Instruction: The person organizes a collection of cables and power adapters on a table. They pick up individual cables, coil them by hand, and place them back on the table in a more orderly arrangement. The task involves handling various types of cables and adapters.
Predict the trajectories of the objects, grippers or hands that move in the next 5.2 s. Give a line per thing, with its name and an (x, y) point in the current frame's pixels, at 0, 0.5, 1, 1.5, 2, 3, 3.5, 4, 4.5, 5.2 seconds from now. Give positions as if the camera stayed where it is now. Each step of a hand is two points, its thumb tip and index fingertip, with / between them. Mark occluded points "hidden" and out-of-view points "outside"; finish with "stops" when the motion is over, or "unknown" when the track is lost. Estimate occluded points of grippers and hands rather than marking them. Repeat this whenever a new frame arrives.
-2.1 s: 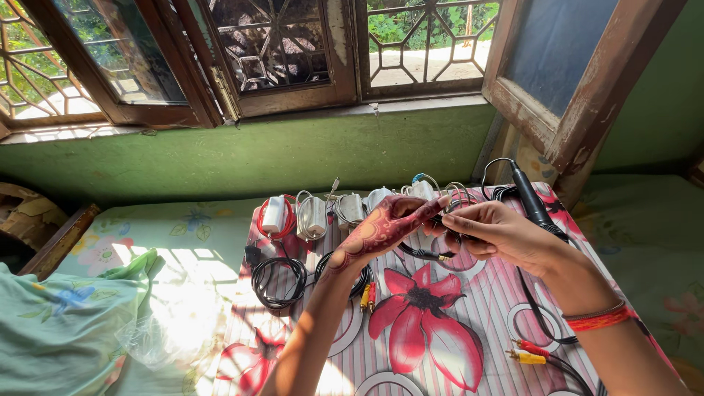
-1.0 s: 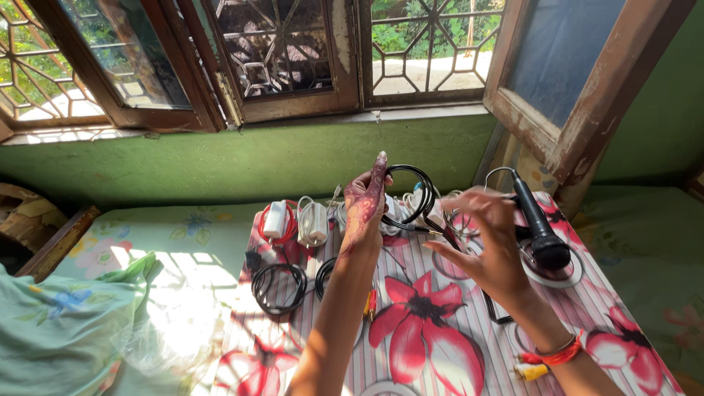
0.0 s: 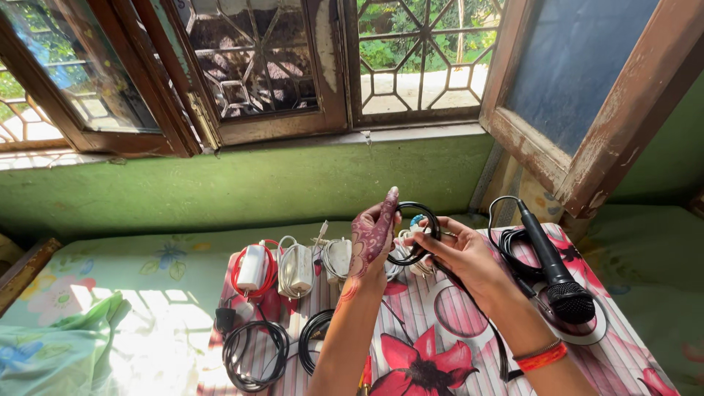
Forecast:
black RCA audio-video cable: (411, 233) (408, 231) (402, 228) (387, 218) (381, 217) (379, 213) (387, 215) (397, 213) (421, 248) (412, 244)
left hand: (395, 191)/(399, 220) (387, 188)/(392, 218) (376, 186)/(384, 214) (360, 183)/(366, 203) (349, 176)/(364, 209) (343, 181)/(350, 207) (349, 190)/(362, 213) (360, 200)/(374, 219) (402, 194)/(412, 228) (397, 235)/(398, 191)
right hand: (422, 236)/(418, 225) (417, 236)/(414, 234) (424, 236)/(412, 228) (457, 207)/(449, 215) (422, 234)/(418, 226) (427, 225)/(409, 234) (426, 217)/(395, 233) (438, 214)/(411, 230) (438, 237)/(431, 256) (460, 234)/(458, 238)

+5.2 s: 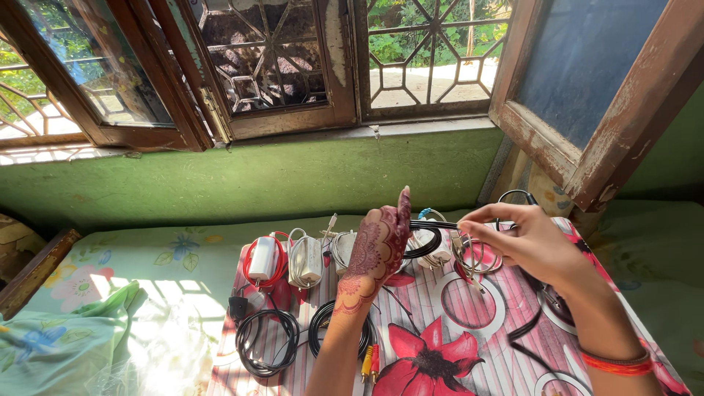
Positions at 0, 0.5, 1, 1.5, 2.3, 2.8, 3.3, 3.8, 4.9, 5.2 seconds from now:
black RCA audio-video cable: (420, 239) (424, 234) (401, 220) (407, 220) (406, 220) (416, 219) (432, 210) (437, 212) (432, 223) (426, 242)
left hand: (405, 230)/(406, 187) (396, 189)/(413, 217) (361, 179)/(379, 213) (372, 194)/(388, 215) (369, 197)/(381, 221) (384, 201)/(394, 223) (406, 185)/(421, 193) (418, 208)/(427, 199) (405, 206)/(421, 211) (415, 192)/(420, 240)
right hand: (467, 228)/(465, 232) (466, 223)/(446, 212) (462, 217)/(449, 222) (447, 215)/(438, 230) (453, 215)/(430, 227) (456, 209)/(433, 222) (476, 199)/(454, 213) (483, 197)/(459, 213) (473, 203)/(453, 224) (452, 224)/(442, 247)

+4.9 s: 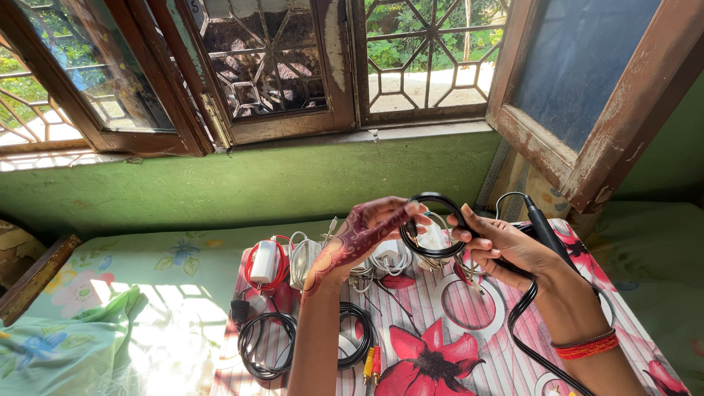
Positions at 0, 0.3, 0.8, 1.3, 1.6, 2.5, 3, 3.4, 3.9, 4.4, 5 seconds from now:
black RCA audio-video cable: (432, 225) (426, 245) (428, 246) (423, 241) (409, 233) (402, 222) (407, 228) (410, 225) (411, 226) (419, 248) (439, 257)
left hand: (405, 209)/(421, 214) (415, 195)/(420, 243) (445, 243)/(440, 228) (437, 229)/(430, 224) (425, 222)/(410, 217) (421, 205)/(405, 204) (423, 209)/(408, 207) (418, 205)/(406, 203) (414, 198)/(405, 200) (416, 213)/(429, 215) (443, 216)/(442, 227)
right hand: (472, 206)/(453, 227) (452, 227)/(442, 250) (456, 231)/(446, 246) (463, 230)/(447, 230) (480, 246)/(474, 234) (439, 231)/(469, 190) (477, 225)/(480, 212) (473, 228)/(459, 227) (464, 235)/(432, 233) (466, 239)/(446, 251) (464, 237)/(449, 250)

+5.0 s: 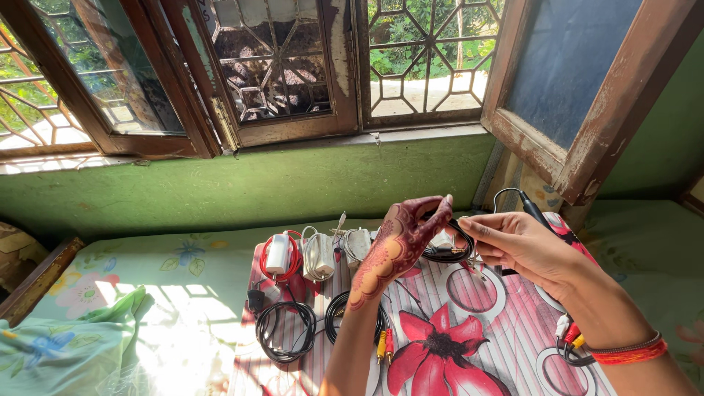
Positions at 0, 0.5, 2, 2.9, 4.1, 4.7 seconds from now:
black RCA audio-video cable: (445, 240) (415, 212) (477, 230) (504, 296) (436, 276) (438, 265)
left hand: (450, 201)/(448, 213) (394, 174)/(399, 195) (437, 169)/(471, 210) (491, 271)/(504, 240) (416, 223)/(411, 269) (408, 216)/(411, 256)
right hand: (469, 221)/(454, 235) (485, 209)/(472, 224) (519, 211)/(501, 238) (519, 265)/(551, 300) (553, 260)/(546, 273) (512, 274)/(499, 294)

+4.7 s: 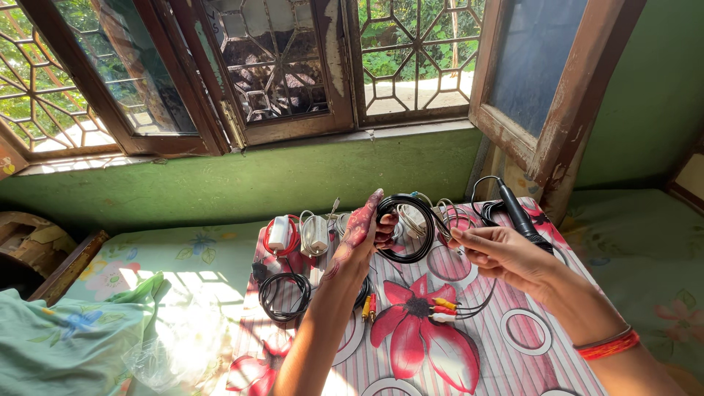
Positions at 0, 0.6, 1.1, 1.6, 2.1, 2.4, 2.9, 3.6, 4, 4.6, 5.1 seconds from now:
black RCA audio-video cable: (403, 229) (397, 233) (397, 237) (414, 233) (426, 234) (424, 236) (427, 236) (425, 238) (422, 238) (421, 247) (421, 251)
left hand: (379, 190)/(381, 222) (370, 207)/(374, 229) (365, 227)/(382, 235) (377, 210)/(403, 219) (405, 225)/(409, 229) (406, 227)/(409, 226) (413, 251)/(411, 228) (419, 257)/(410, 232) (413, 252)/(406, 230) (366, 241)/(418, 194) (426, 211)/(417, 234)
right hand: (459, 232)/(452, 251) (437, 242)/(433, 260) (430, 232)/(415, 251) (450, 221)/(438, 243) (462, 219)/(453, 242) (461, 221)/(451, 245) (466, 219)/(455, 242) (461, 221)/(450, 244) (458, 223)/(448, 248) (446, 227)/(443, 252) (440, 226)/(429, 236)

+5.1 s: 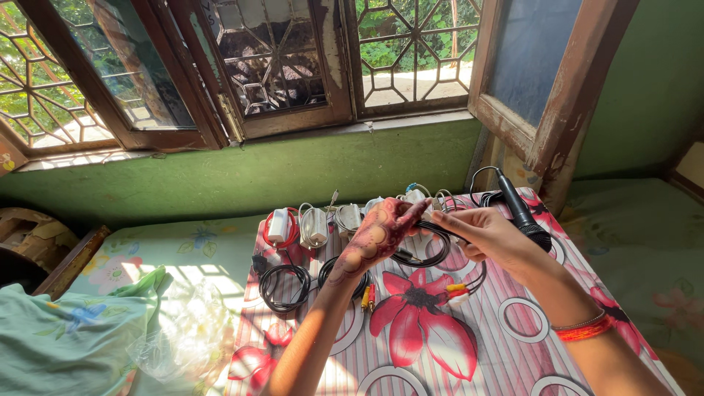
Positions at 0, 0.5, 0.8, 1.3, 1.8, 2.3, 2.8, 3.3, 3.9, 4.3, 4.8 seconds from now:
black RCA audio-video cable: (420, 243) (400, 219) (410, 218) (413, 222) (418, 220) (418, 224) (421, 233) (418, 242) (413, 256) (418, 266) (415, 273)
left hand: (425, 203)/(417, 227) (384, 180)/(377, 212) (381, 183)/(379, 213) (382, 194)/(387, 216) (383, 202)/(390, 218) (388, 212)/(395, 223) (396, 185)/(408, 219) (426, 214)/(422, 225) (408, 226)/(405, 242) (411, 237)/(407, 254) (413, 242)/(409, 247)
right hand: (439, 219)/(428, 229) (461, 222)/(454, 231) (453, 224)/(427, 223) (456, 232)/(432, 244) (461, 225)/(420, 225) (459, 225)/(428, 230) (458, 230)/(433, 237) (457, 237)/(439, 241) (446, 252)/(439, 241) (444, 260)/(442, 254) (436, 266)/(437, 262)

